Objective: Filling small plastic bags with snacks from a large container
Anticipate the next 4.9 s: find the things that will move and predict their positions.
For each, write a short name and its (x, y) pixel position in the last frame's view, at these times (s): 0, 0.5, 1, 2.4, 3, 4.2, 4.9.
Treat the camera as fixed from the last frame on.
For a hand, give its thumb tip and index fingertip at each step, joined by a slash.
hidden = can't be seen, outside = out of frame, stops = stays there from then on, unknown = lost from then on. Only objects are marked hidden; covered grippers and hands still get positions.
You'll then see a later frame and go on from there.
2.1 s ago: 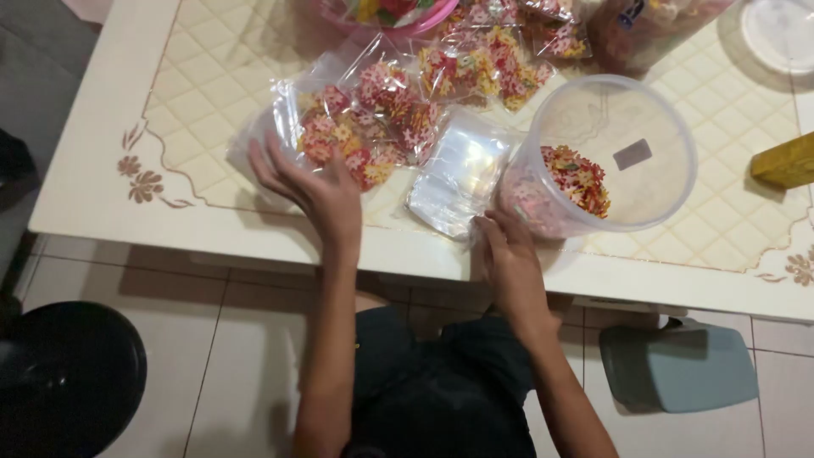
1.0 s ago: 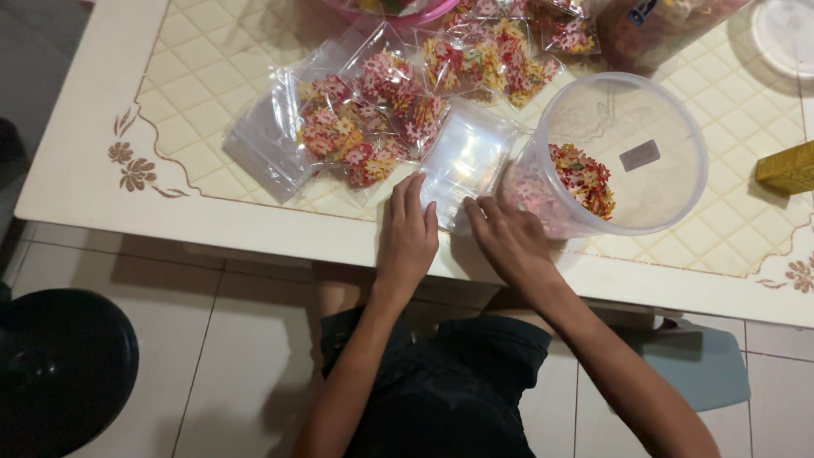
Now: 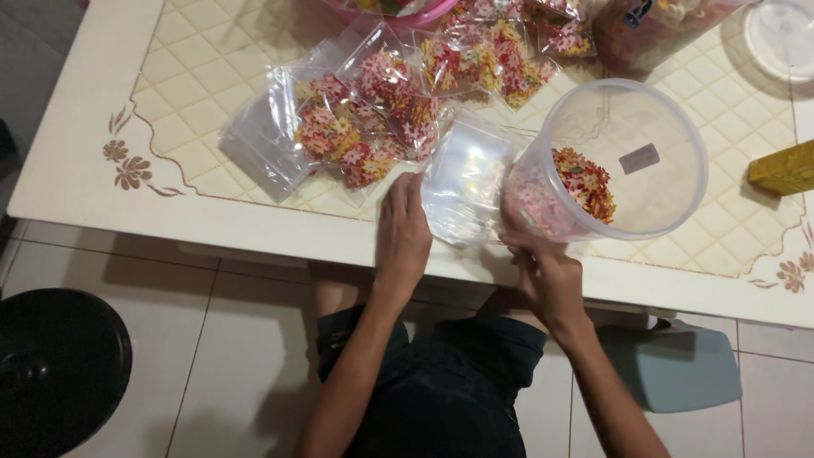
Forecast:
small clear plastic bag: (481, 197) (502, 248) (474, 236) (477, 237) (473, 227) (465, 227) (467, 234)
left hand: (414, 200)/(420, 171) (433, 255)/(434, 257) (476, 274)/(470, 268) (472, 265)/(473, 271) (466, 257)/(467, 264) (456, 244)/(444, 252) (462, 253)/(456, 262)
right hand: (518, 243)/(507, 241) (549, 301)/(553, 293) (468, 299)/(486, 279) (483, 270)/(484, 264) (471, 257)/(472, 248) (460, 258)/(472, 269) (461, 253)/(470, 233)

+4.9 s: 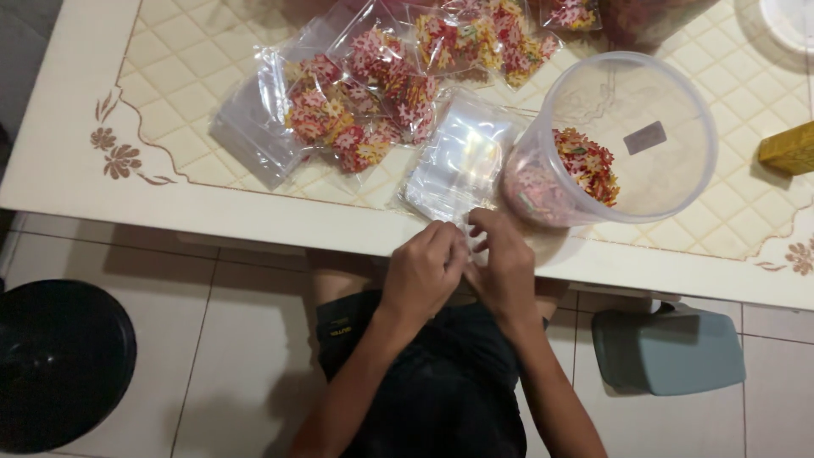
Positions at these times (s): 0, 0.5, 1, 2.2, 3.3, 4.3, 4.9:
small clear plastic bag: (466, 219) (465, 239) (493, 250) (474, 227) (479, 211) stops
left hand: (461, 239)/(454, 248) (458, 242)/(442, 247) (483, 272)/(517, 216) (496, 257)/(488, 172) (511, 239)/(470, 160) (530, 233)/(468, 162) (513, 244)/(464, 159)
right hand: (459, 239)/(468, 218) (487, 223)/(492, 220) (468, 261)/(481, 247) (617, 176)/(635, 172) (579, 158)/(572, 151) (522, 202)/(507, 182) (550, 201)/(540, 181)

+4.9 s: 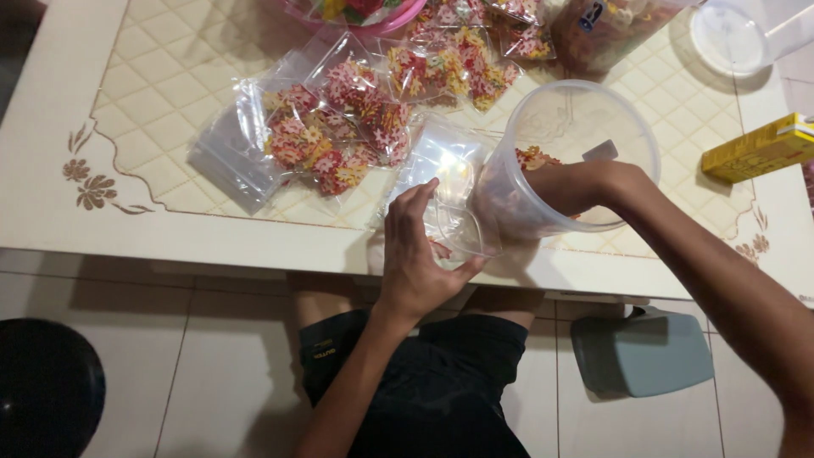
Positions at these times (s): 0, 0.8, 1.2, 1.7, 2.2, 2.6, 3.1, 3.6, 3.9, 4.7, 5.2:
small clear plastic bag: (450, 233) (456, 238) (462, 240) (452, 242) (455, 248) (461, 248) (459, 242) (455, 240) (455, 241) (461, 247) (457, 249)
pinch of colorful snack pieces: hidden (544, 162) (490, 210) (447, 246) hidden hidden hidden hidden hidden hidden hidden
pinch of colorful snack pieces: hidden hidden hidden hidden hidden hidden hidden hidden (539, 167) (474, 235) hidden
left hand: (486, 258)/(435, 180) (490, 258)/(442, 186) (499, 253)/(445, 188) (495, 256)/(433, 193) (491, 265)/(448, 194) (501, 274)/(451, 192) (490, 270)/(445, 189) (487, 269)/(440, 190) (488, 258)/(439, 191) (499, 253)/(444, 190) (495, 258)/(450, 201)
right hand: (519, 216)/(509, 197) (562, 167)/(563, 168) (504, 224)/(507, 209) (476, 234)/(484, 218) (517, 201)/(511, 187) (519, 214)/(504, 202) (524, 208)/(519, 205) (529, 206)/(534, 211) (545, 191)/(544, 188) (488, 236)/(481, 224) (488, 264)/(457, 237)

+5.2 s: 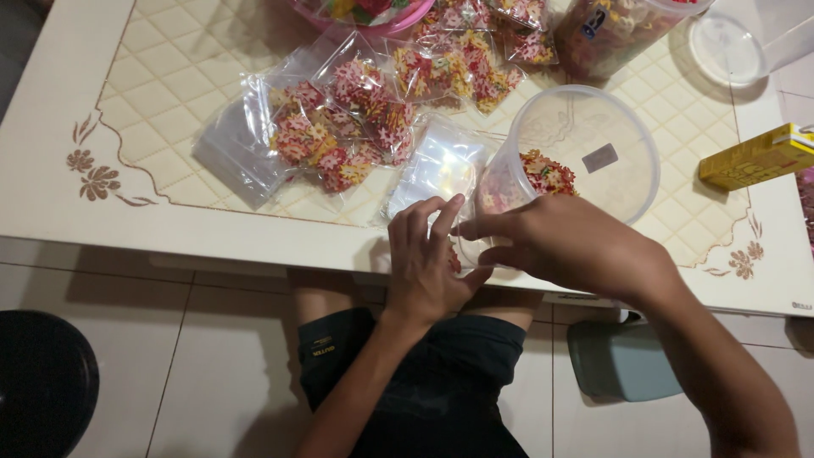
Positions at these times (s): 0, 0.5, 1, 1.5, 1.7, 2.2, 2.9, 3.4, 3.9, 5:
small clear plastic bag: (460, 248) (456, 248) (455, 250) (458, 249) (459, 250) (465, 246) (462, 247) (459, 251) (461, 246) (451, 194)
left hand: (498, 258)/(455, 200) (484, 256)/(452, 195) (477, 265)/(445, 194) (482, 272)/(448, 196) (485, 273)/(449, 197) (498, 264)/(452, 197) (498, 264)/(444, 199) (487, 271)/(451, 202) (483, 268)/(448, 194) (488, 207)/(434, 137)
right hand: (491, 264)/(461, 237) (500, 254)/(458, 213) (541, 196)/(518, 179) (534, 212)/(529, 209) (536, 211)/(539, 207) (537, 230)/(530, 212) (502, 240)/(491, 218) (532, 213)/(511, 203) (539, 207)/(540, 215) (477, 172)/(480, 165)

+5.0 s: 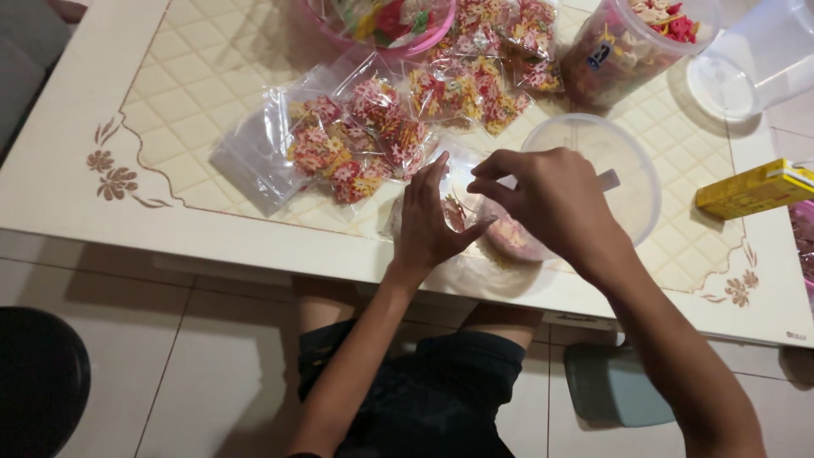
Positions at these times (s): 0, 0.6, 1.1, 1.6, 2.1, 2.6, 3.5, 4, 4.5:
pinch of colorful snack pieces: hidden hidden hidden hidden hidden hidden (562, 163) (517, 173) hidden
left hand: (493, 221)/(444, 152) (494, 220)/(443, 153) (496, 229)/(449, 161) (487, 218)/(458, 163) (483, 233)/(469, 177) (484, 230)/(468, 180) (490, 230)/(465, 177) stops
right hand: (484, 187)/(488, 180) (487, 208)/(479, 198) (482, 214)/(465, 194) (522, 183)/(505, 143) (536, 231)/(521, 225) (535, 234)/(528, 233) (565, 172)/(565, 147) (510, 188)/(512, 168) (513, 191)/(511, 178)

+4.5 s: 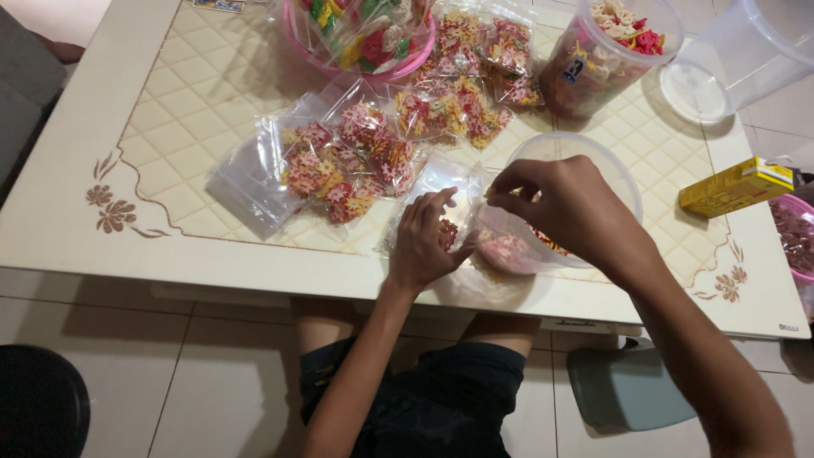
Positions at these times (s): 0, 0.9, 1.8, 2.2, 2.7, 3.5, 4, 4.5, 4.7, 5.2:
pinch of colorful snack pieces: hidden hidden (550, 176) (496, 200) hidden hidden hidden hidden hidden hidden
pinch of colorful snack pieces: hidden hidden hidden hidden hidden hidden hidden (548, 181) (515, 195) (495, 198)
left hand: (482, 231)/(455, 186) (475, 236)/(444, 182) (484, 241)/(452, 185) stops
right hand: (500, 203)/(497, 191) (524, 238)/(515, 233) (552, 180)/(545, 174) (504, 205)/(491, 194) (510, 204)/(501, 194) (526, 250)/(511, 236) (537, 251)/(543, 255) (549, 192)/(547, 181) (524, 208)/(512, 183) (500, 208)/(497, 197)

